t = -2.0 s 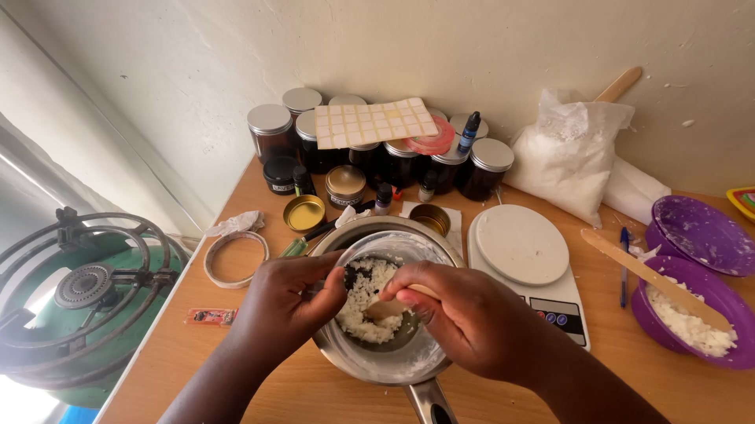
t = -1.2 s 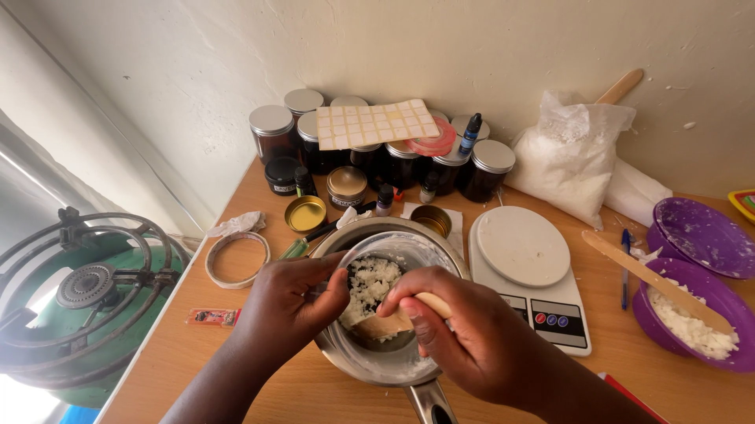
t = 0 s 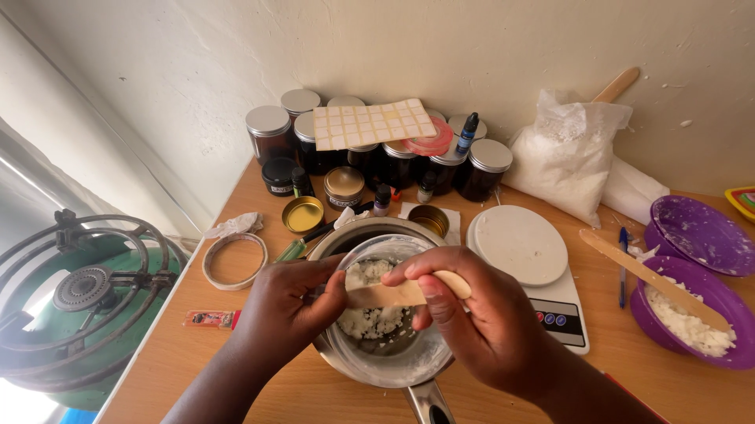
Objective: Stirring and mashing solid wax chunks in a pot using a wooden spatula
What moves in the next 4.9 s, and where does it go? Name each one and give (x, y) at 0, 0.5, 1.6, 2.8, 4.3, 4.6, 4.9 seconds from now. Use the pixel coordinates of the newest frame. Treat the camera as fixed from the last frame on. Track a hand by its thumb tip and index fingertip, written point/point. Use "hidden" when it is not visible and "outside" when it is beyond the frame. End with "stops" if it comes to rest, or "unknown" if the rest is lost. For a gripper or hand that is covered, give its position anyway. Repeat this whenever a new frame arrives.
flat wooden spatula: (403, 293) (385, 314) (407, 289) (371, 284) (404, 291) (394, 316) (403, 314)
left hand: (345, 275)/(364, 269) (341, 274)/(344, 294) (336, 267)/(322, 297) (339, 269)/(351, 274) (340, 269)/(338, 292) (339, 268)/(333, 293) (337, 268)/(321, 295)
right hand: (430, 289)/(406, 276) (395, 301)/(380, 296) (413, 293)/(394, 284) (399, 309)/(374, 301) (425, 283)/(401, 283) (403, 318)/(378, 309) (398, 322)/(380, 308)

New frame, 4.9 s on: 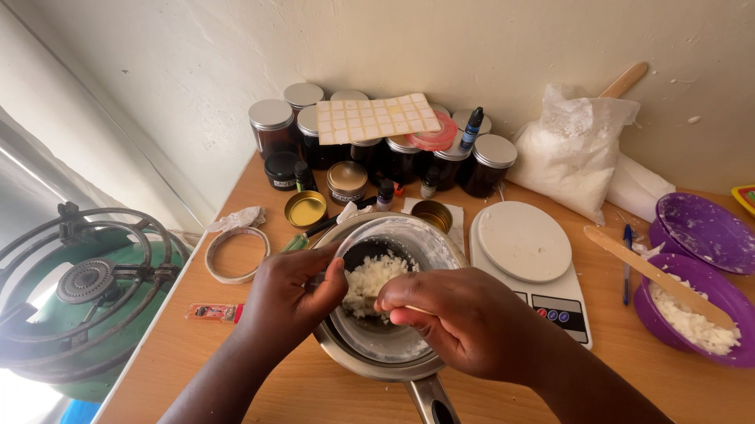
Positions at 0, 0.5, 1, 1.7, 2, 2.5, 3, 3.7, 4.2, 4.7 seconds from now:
flat wooden spatula: (407, 309) (396, 295) (413, 344) (384, 277) (402, 299) (390, 304) (407, 304) (391, 270) (399, 287) (411, 322)
left hand: (340, 262)/(324, 289) (342, 263)/(347, 281) (338, 258)/(316, 286) (342, 262)/(354, 277) (341, 261)/(360, 265) (342, 264)/(361, 260) (337, 260)/(319, 288) (340, 265)/(355, 270) (339, 263)/(346, 279) (334, 257)/(307, 289)
right hand: (402, 316)/(384, 303) (428, 303)/(401, 296) (420, 337)/(400, 344) (416, 319)/(393, 305) (415, 317)/(396, 299) (409, 304)/(381, 303) (424, 303)/(400, 297) (416, 255)/(397, 258) (426, 269)/(405, 272) (424, 313)/(391, 317)

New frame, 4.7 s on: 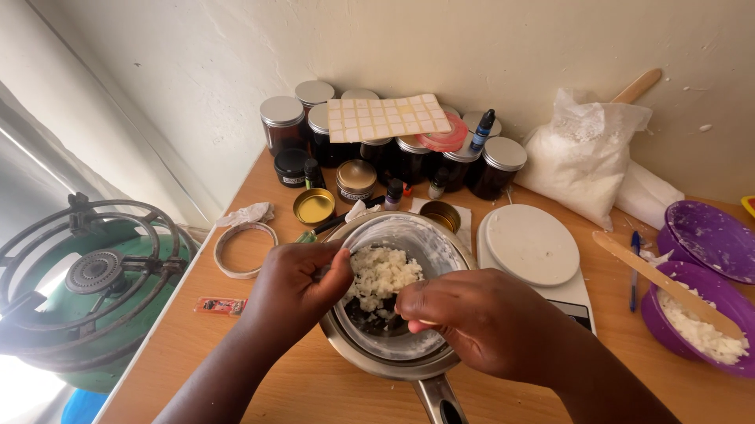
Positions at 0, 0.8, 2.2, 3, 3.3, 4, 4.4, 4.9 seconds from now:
flat wooden spatula: (425, 322) (412, 282) (396, 281) (420, 258) (409, 276) (403, 305) (420, 318) (396, 274)
left hand: (348, 254)/(320, 285) (355, 260)/(347, 288) (351, 257)/(322, 286) (350, 255)/(330, 283) (351, 255)/(331, 287) (352, 257)/(333, 287) (350, 255)/(327, 282) (353, 258)/(333, 286)
right hand: (437, 313)/(405, 316) (427, 272)/(410, 275) (431, 303)/(406, 297) (434, 253)/(412, 248) (430, 267)/(409, 270) (415, 298)/(395, 297) (428, 311)/(410, 314) (431, 299)/(409, 298)

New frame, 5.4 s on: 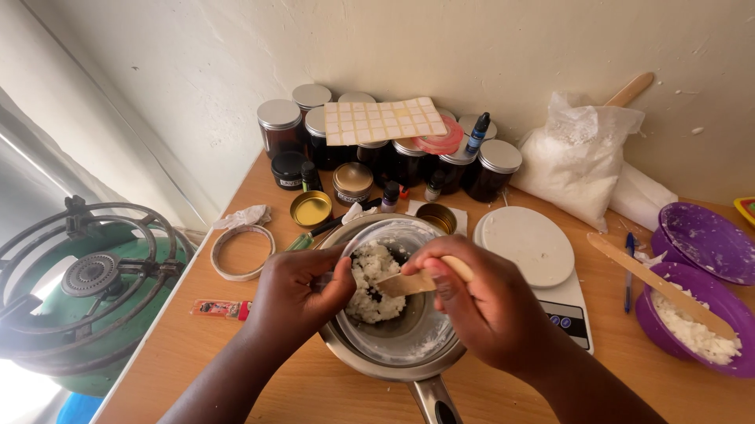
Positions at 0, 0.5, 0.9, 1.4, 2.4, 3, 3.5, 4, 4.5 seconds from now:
flat wooden spatula: (419, 281) (400, 285) (410, 294) (392, 278) (406, 294) (412, 324) (408, 275) (434, 277) (406, 275)
left hand: (348, 261)/(342, 287) (353, 266)/(361, 271) (351, 263)/(341, 290) (350, 260)/(331, 288) (350, 262)/(347, 286) (347, 256)/(318, 283) (357, 266)/(357, 288) (350, 263)/(326, 292) (351, 263)/(330, 291)
right hand: (432, 268)/(412, 272) (421, 282)/(395, 276) (415, 296)/(404, 289) (427, 317)/(393, 316) (425, 277)/(403, 285) (430, 317)/(406, 322) (434, 267)/(412, 266) (447, 277)/(429, 272) (432, 264)/(413, 270)

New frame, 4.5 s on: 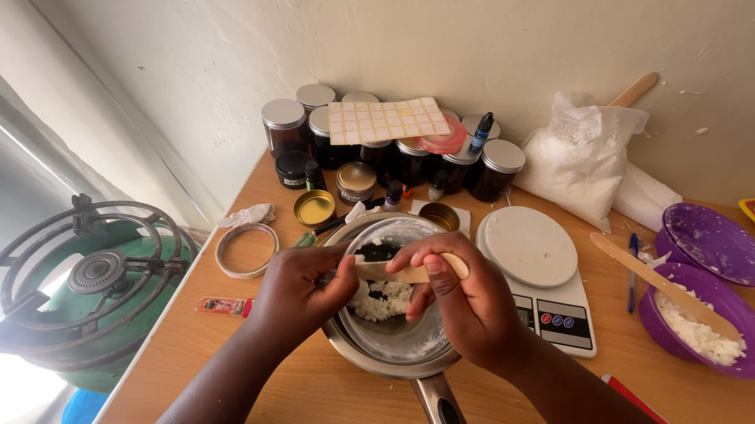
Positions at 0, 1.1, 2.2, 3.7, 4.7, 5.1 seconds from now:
flat wooden spatula: (408, 272) (416, 270) (403, 298) (410, 291) (413, 264) (423, 262)
left hand: (353, 260)/(332, 288) (354, 261)/(346, 285) (354, 261)/(339, 288) (345, 248)/(311, 274) (343, 250)/(312, 275) (342, 247)/(317, 278)
right hand: (433, 261)/(415, 267) (445, 267)/(426, 264) (422, 284)/(400, 291) (419, 266)/(408, 275) (434, 244)/(418, 253) (452, 241)/(438, 240)

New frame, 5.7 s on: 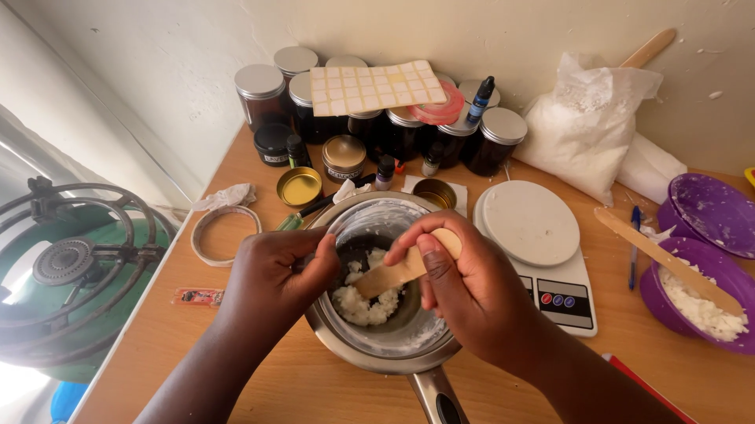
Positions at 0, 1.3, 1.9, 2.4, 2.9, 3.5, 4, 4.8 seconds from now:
flat wooden spatula: (405, 267) (413, 261) (405, 283) (414, 279) (394, 267) (397, 297) (417, 260) (451, 269)
left hand: (335, 241)/(320, 278) (333, 242)/(320, 272) (336, 241)/(303, 276) (338, 249)/(303, 278) (339, 247)/(304, 278) (341, 251)/(308, 283) stops
right hand: (424, 239)/(402, 253) (436, 250)/(416, 252) (427, 290)/(410, 282) (447, 254)/(428, 258) (436, 293)/(400, 299) (413, 277)/(396, 281) (445, 265)/(421, 259) (467, 247)/(446, 256)

